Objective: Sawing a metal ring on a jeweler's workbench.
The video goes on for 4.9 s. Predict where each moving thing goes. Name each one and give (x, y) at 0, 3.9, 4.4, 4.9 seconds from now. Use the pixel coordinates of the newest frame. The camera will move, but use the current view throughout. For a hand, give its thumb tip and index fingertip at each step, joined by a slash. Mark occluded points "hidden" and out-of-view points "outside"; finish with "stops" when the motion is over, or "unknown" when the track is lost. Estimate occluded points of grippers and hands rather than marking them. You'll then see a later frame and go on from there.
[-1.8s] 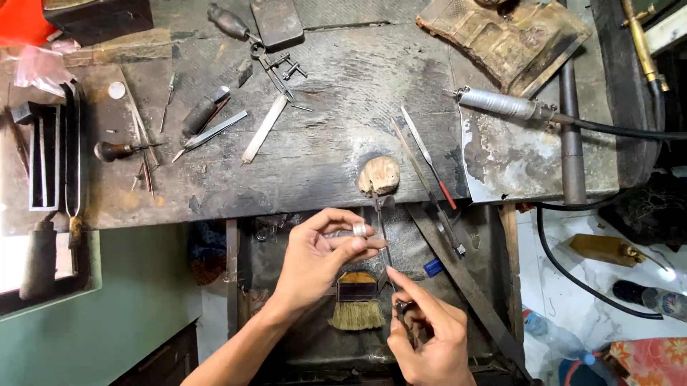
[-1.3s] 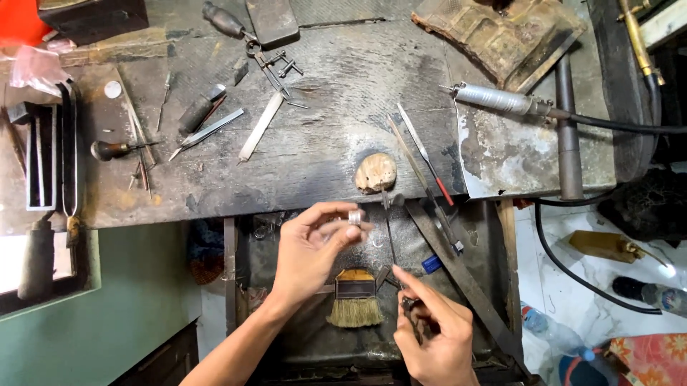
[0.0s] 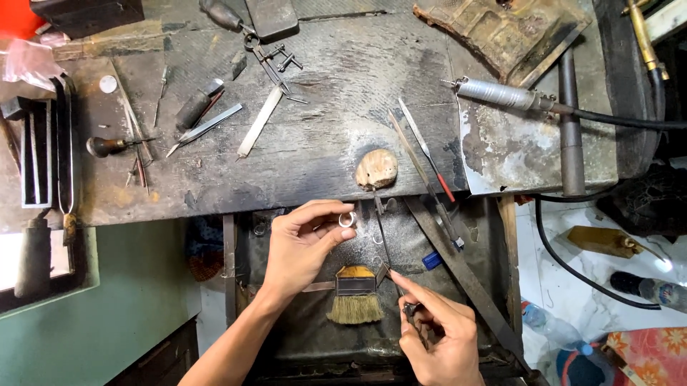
silver metal ring: (347, 220) (336, 286) (332, 282) (366, 276)
jeweler's saw with wooden handle: (385, 255) (341, 267) (332, 275) (352, 265)
right hand: (409, 336)/(393, 277) (354, 217)/(352, 223) (342, 215)/(345, 212) (375, 346)/(364, 331)

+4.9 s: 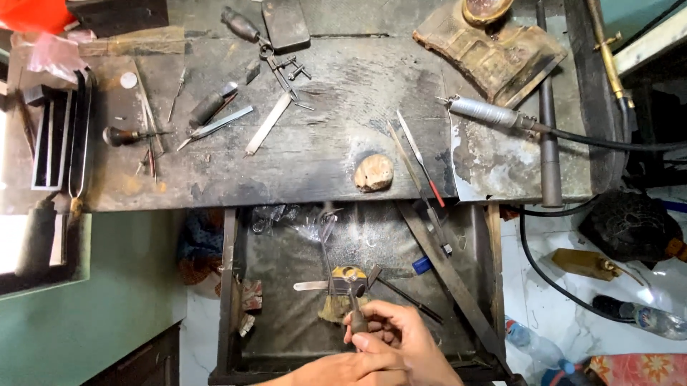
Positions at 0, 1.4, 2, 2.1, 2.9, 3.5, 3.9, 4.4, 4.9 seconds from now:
silver metal ring: (351, 278) (369, 245) (350, 253) (349, 257) (334, 159) (313, 152) stops
jeweler's saw with wooden handle: (338, 268) (380, 228) (358, 238) (355, 240) (321, 165) (300, 155) stops
white wax stick: (268, 123) (360, 230) (324, 218) (312, 206) (230, 150) stops
silver rotary handpiece with black cable: (488, 114) (488, 114) (488, 114) (488, 114) (488, 114) (626, 154) outside hidden hidden
left hand: (374, 366)/(391, 358) (338, 246)/(345, 246) (310, 229)/(321, 235) (298, 216)/(310, 226) (315, 189)/(316, 160) (294, 187)/(279, 158) (283, 195)/(276, 174) (279, 215)/(267, 202) (270, 239)/(265, 224)
right hand: (357, 340)/(347, 328) (372, 285)/(386, 264) (361, 293)/(370, 271) (361, 296)/(369, 273) (413, 209)/(411, 178) (637, 162)/(653, 145) outside (610, 183)/(601, 177) outside

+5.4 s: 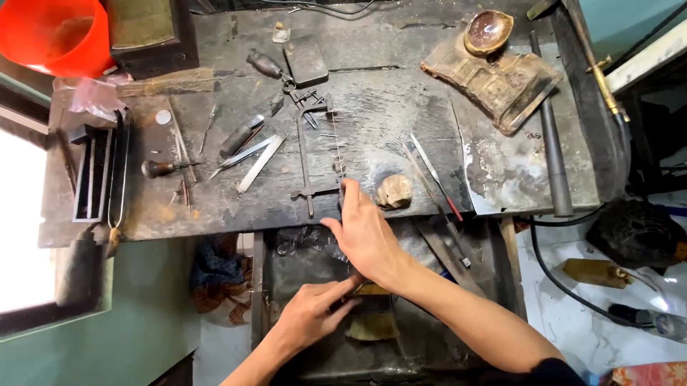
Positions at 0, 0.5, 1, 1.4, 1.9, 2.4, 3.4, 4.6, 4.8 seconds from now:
silver metal ring: (339, 166) (416, 194) (410, 193) stops
jeweler's saw with wooden handle: (323, 172) (424, 195) (432, 190) (434, 191) (444, 212) (443, 211) (441, 212) stops
left hand: (354, 304)/(362, 278) (361, 229)/(363, 217) (405, 196)/(418, 184) (407, 190)/(416, 185) stops
right hand: (330, 221)/(346, 185) (423, 257)/(429, 221) (423, 252)/(428, 216) (434, 252)/(436, 217) (450, 282)/(451, 239) (462, 275)/(455, 232) (447, 279)/(450, 233) (450, 277)/(449, 235) (435, 284)/(442, 240)

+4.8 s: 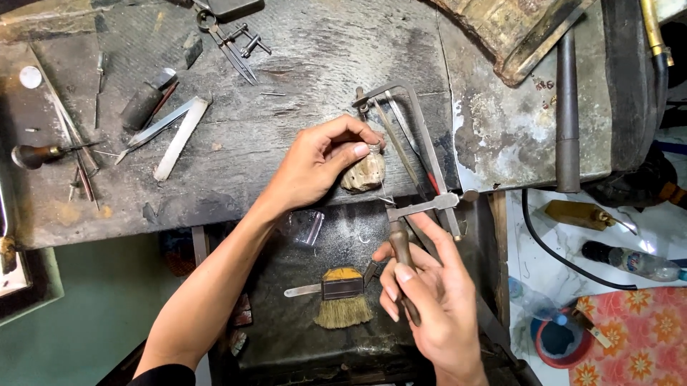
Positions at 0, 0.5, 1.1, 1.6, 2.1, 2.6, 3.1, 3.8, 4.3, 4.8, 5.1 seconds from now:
jeweler's saw with wooden handle: (406, 179) (400, 179) (374, 181) (375, 182) (390, 185) (390, 197) (389, 191) (391, 194) (391, 187) (391, 195) (390, 180)
left hand: (364, 151)/(374, 143) (363, 153)/(372, 145) (364, 154)/(366, 147) (365, 156)/(358, 150) (359, 155)/(348, 154) (359, 158)/(348, 157) (364, 156)/(351, 146) (363, 155)/(346, 153) stops
right hand: (399, 274)/(410, 214) (386, 264)/(394, 228) (382, 264)/(389, 227) (379, 263)/(387, 234) (383, 261)/(388, 229) (387, 270)/(392, 240) (385, 264)/(392, 235) (387, 270)/(393, 239) (385, 264)/(392, 232) (387, 269)/(393, 237) (384, 261)/(390, 231)

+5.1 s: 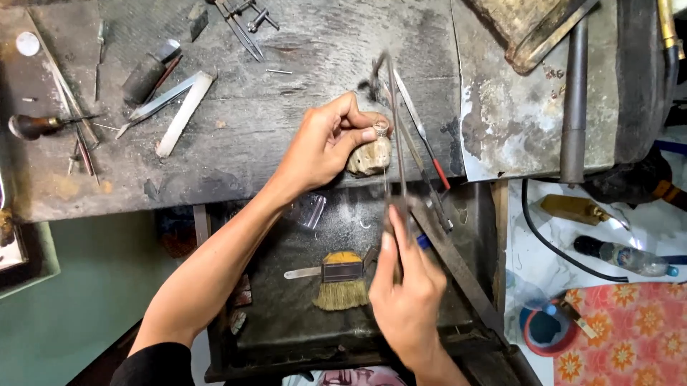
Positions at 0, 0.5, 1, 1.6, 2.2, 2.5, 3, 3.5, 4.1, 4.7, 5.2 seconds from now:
jeweler's saw with wooden handle: (396, 166) (398, 174) (385, 180) (387, 166) (394, 164) (396, 165) (398, 190) (399, 171) (401, 172) (401, 179) (400, 188)
right hand: (386, 247)/(394, 217) (389, 250)/(395, 220) (381, 253)/(389, 224) (380, 247)/(388, 216) (384, 241)/(391, 210) (385, 246)/(392, 214) (388, 265)/(395, 233) (387, 248)/(393, 216) (389, 253)/(395, 221) (390, 259)/(396, 225) (390, 264)/(397, 232)

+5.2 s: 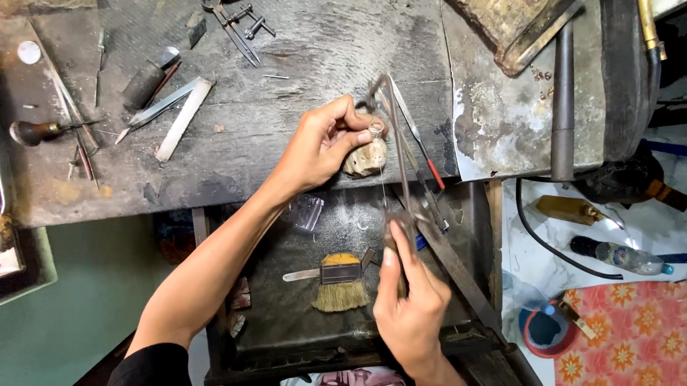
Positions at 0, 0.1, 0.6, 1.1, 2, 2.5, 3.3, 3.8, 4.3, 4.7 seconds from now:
jeweler's saw with wooden handle: (397, 184) (399, 177) (399, 181) (401, 180) (408, 163) (407, 149) (402, 144) (400, 142) (402, 141) (395, 145)
left hand: (367, 140)/(352, 137) (368, 141)/(353, 137) (368, 139)/(354, 137) (367, 138)/(352, 135) (364, 129)/(368, 118) (371, 145)/(386, 113) (362, 130)/(376, 112) (363, 129)/(377, 115) (363, 130)/(374, 116) (358, 137)/(366, 121)
right hand: (389, 260)/(395, 228) (389, 255)/(395, 223) (391, 260)/(396, 226) (393, 260)/(397, 226) (399, 249)/(403, 212) (399, 238)/(401, 199) (395, 234)/(400, 193) (404, 228)/(406, 190) (409, 228)/(409, 187) (389, 239)/(396, 195)

